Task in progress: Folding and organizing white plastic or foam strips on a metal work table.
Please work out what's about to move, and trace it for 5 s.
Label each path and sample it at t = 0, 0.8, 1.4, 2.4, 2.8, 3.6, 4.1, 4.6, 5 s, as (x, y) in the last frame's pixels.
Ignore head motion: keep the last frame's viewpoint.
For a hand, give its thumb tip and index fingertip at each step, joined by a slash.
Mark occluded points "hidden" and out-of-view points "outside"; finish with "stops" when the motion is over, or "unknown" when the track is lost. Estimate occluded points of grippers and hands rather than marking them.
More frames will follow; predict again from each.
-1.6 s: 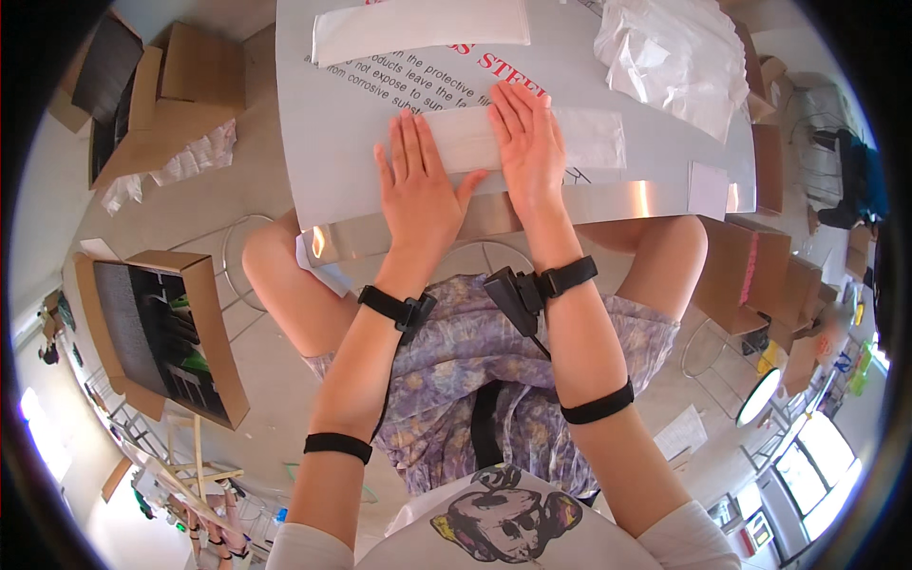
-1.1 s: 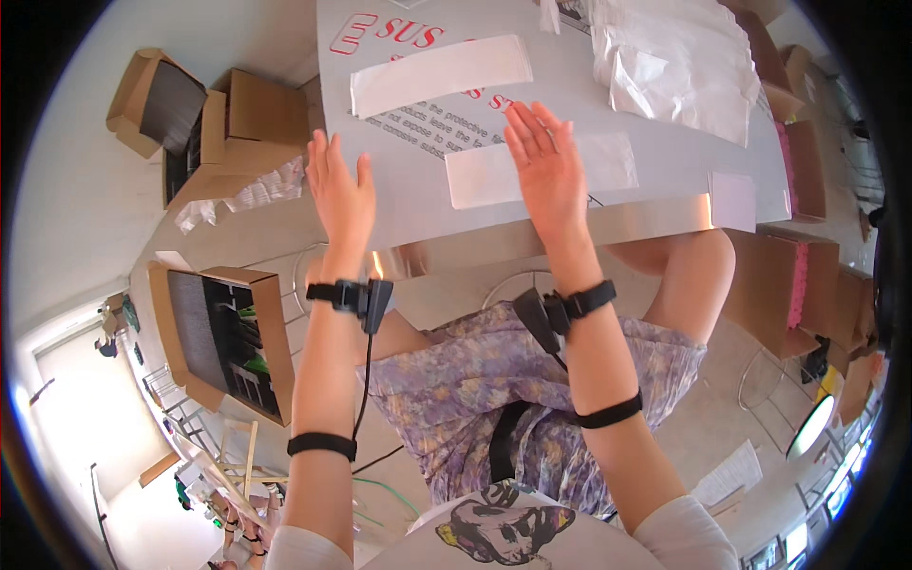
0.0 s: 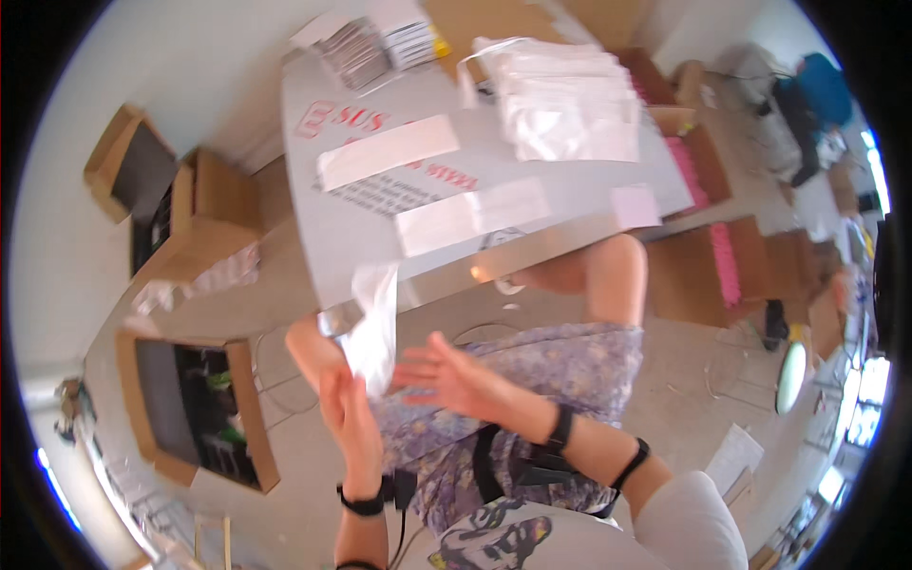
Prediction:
white plastic strip: (370, 328) (487, 384) (453, 399) (398, 413) (390, 404) (389, 369) (414, 352) (365, 371) (377, 371)
left hand: (353, 379)/(348, 362) (340, 400)/(330, 374) (349, 424)/(338, 394) (355, 446)/(348, 425) (393, 440)/(373, 420) (318, 440)/(304, 423) (334, 417)/(321, 397) (395, 430)/(337, 396) (356, 421)/(351, 405)
right hand: (432, 338)/(399, 355) (559, 333)/(542, 315) (509, 349)/(501, 337) (475, 353)/(466, 346) (472, 369)/(415, 386) (481, 304)/(467, 289) (486, 313)/(489, 292) (385, 431)/(369, 368) (392, 422)/(369, 390)

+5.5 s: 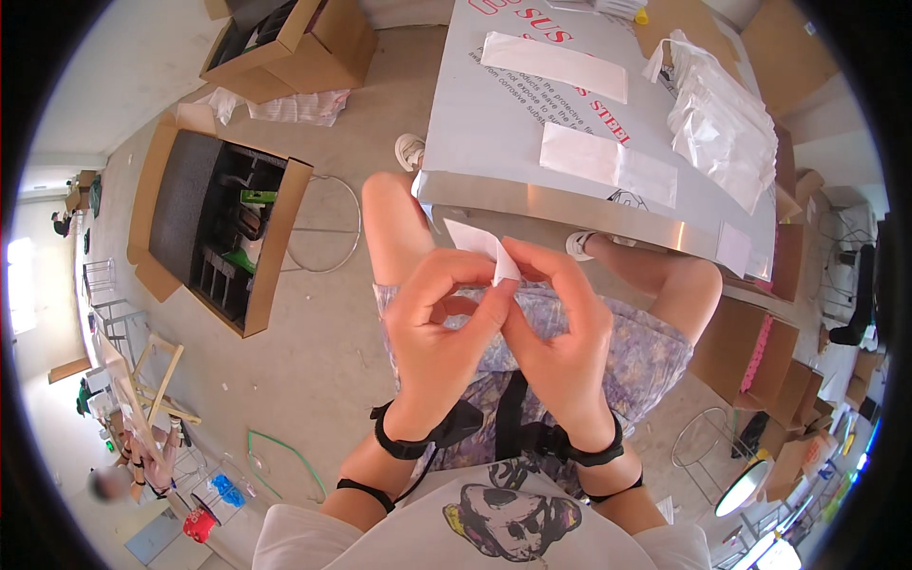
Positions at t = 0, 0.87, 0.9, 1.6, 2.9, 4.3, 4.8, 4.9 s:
white plastic strip: (484, 251) (541, 232) (538, 229) (437, 147) (535, 127) (546, 152) stops
white plastic strip: hidden hidden hidden hidden (498, 103) (520, 184) stops
left hand: (497, 284)/(494, 273) (535, 243)/(529, 239) (533, 240)/(529, 237) (480, 106)/(463, 96) (464, 87)/(452, 87) (474, 135)/(463, 123) (470, 141)/(460, 129) (471, 142)/(461, 129)
right hand: (507, 288)/(513, 248) (563, 229)/(560, 218) (556, 227)/(558, 220) (510, 114)/(513, 91) (585, 160)/(596, 156) (613, 177)/(633, 173) stops

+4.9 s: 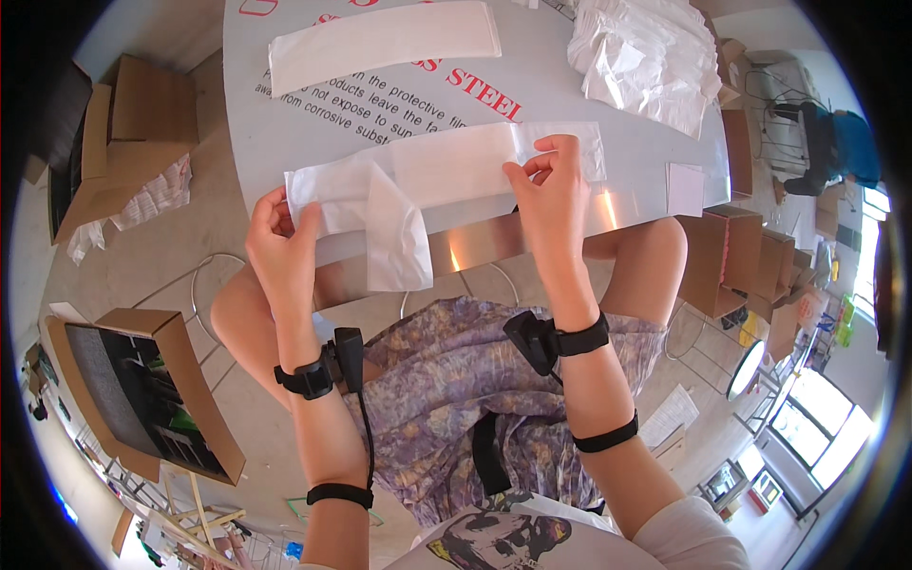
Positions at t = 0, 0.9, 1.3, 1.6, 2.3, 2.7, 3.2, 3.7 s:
white plastic strip: (586, 151) (586, 151) (586, 151) (586, 151) (518, 154) (524, 154) (529, 148) (539, 151)
white plastic strip: (396, 231) (397, 231) (391, 219) (345, 200) (368, 222) stops
left hand: (311, 205)/(295, 190) (316, 205)/(295, 189) (379, 216)/(342, 181) (344, 216)/(318, 184) (478, 200)/(483, 166) (499, 197)/(499, 164) (499, 193)/(510, 156) (508, 179)/(505, 149)
right hand: (511, 170)/(541, 150) (528, 123)/(474, 110) (521, 124)/(473, 110) (514, 122)/(469, 108) (591, 162)/(602, 164) (601, 160)/(604, 161) (556, 160)/(582, 146) (609, 155)/(624, 145)

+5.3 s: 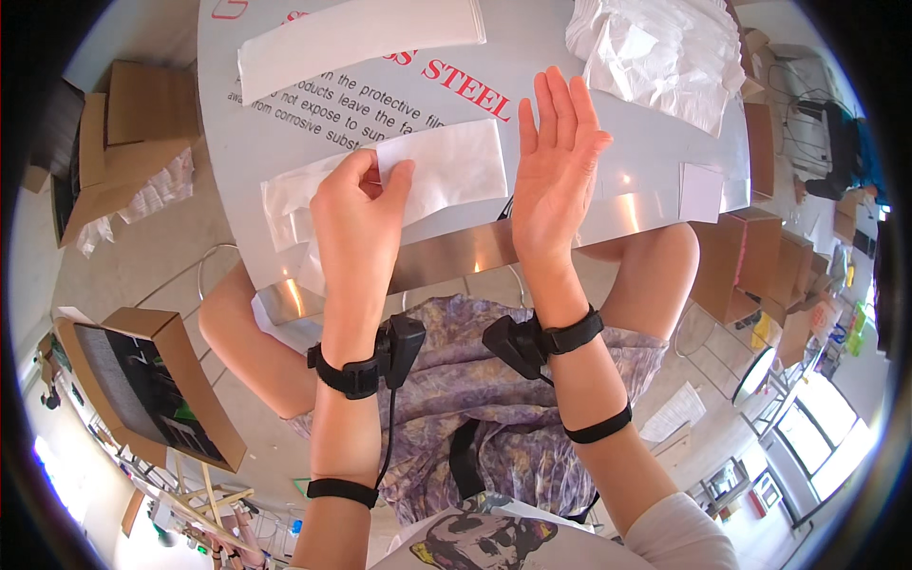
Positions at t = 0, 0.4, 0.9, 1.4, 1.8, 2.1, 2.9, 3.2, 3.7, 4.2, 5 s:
white plastic strip: (449, 164) (448, 166) (444, 166) (429, 168) (429, 168) (429, 168) hidden hidden hidden hidden hidden
white plastic strip: (314, 187) (314, 187) (314, 187) (314, 187) (314, 187) (314, 187) (314, 187) (323, 197) (332, 196) (343, 188) (344, 187)
white plastic strip: (302, 242) (302, 242) (302, 242) (337, 231) (348, 234) (335, 242) (445, 167) (495, 161) (494, 156) (494, 156) (489, 168)
left hand: (406, 165)/(392, 171) (397, 166)/(386, 171) (400, 167)/(380, 164) (322, 210)/(294, 189) (335, 255)/(303, 248) (338, 264)/(322, 273) (342, 228)/(289, 195) (358, 216)/(355, 191) (339, 207)/(348, 197) (338, 209)/(350, 189) (343, 209)/(348, 186)
right hand: (617, 140)/(577, 77) (584, 133)/(550, 81) (545, 127)/(529, 81) (542, 131)/(531, 70) (378, 245)/(384, 189) (368, 300)/(349, 254) (568, 145)/(553, 125) (596, 143)/(583, 125) (583, 134)/(569, 116) (578, 142)/(585, 123) (420, 128)/(448, 68)

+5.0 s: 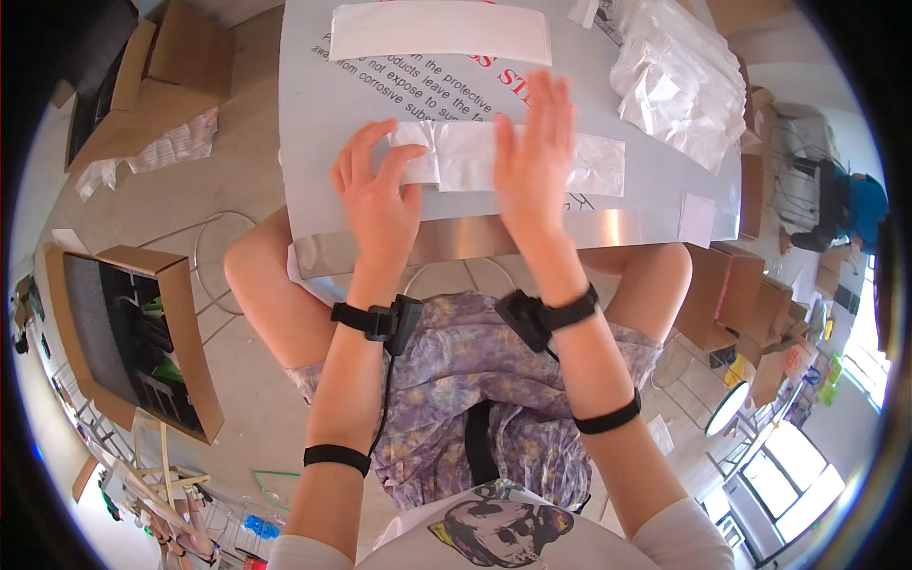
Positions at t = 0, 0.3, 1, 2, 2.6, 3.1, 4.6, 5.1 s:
white plastic strip: (419, 152) (411, 147) (450, 152) (450, 152) (450, 152) (450, 152) (498, 153) (495, 154)
white plastic strip: (573, 161) (573, 161) (549, 157) (558, 160) (562, 160) (616, 164) stops
left hand: (403, 177)/(418, 155) (406, 164)/(402, 143) (464, 175)/(456, 125) (466, 176)/(429, 117) (465, 178)/(452, 124) (457, 179)/(446, 133) (449, 187)/(437, 134) (465, 192)/(459, 139)
right hand: (497, 119)/(532, 77) (456, 107)/(485, 67) (616, 161)/(637, 152) (620, 174)/(627, 178) (606, 156)/(621, 135) (491, 155)/(489, 118) (546, 153)/(571, 125) (532, 161)/(561, 128)

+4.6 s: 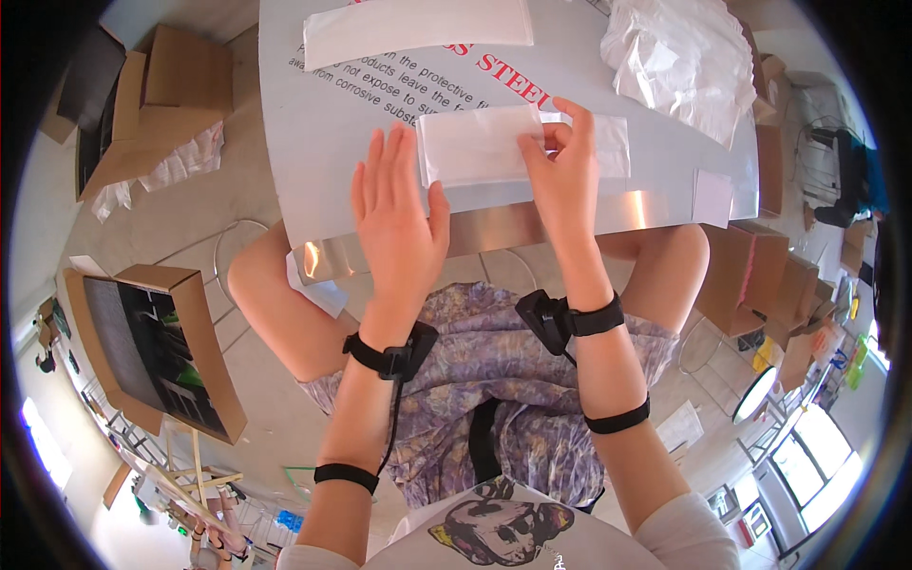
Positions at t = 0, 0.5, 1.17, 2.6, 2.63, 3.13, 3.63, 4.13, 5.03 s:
white plastic strip: (418, 27) (418, 27) (418, 27) (418, 27) (418, 27) (418, 27) (418, 27) (418, 27) (398, 32)
left hand: (431, 186)/(409, 135) (452, 189)/(437, 136) (455, 188)/(435, 137) (420, 191)/(419, 90) (420, 192)/(421, 91) (420, 199)/(422, 99) (434, 195)/(425, 107) (464, 203)/(438, 128) (305, 67)/(293, 74)
right hand: (531, 139)/(555, 107) (518, 150)/(546, 111) (530, 146)/(568, 106) (501, 188)/(506, 93) (502, 191)/(504, 97) (515, 195)/(513, 107) (517, 176)/(524, 105) (515, 182)/(501, 162) (546, 156)/(542, 122)

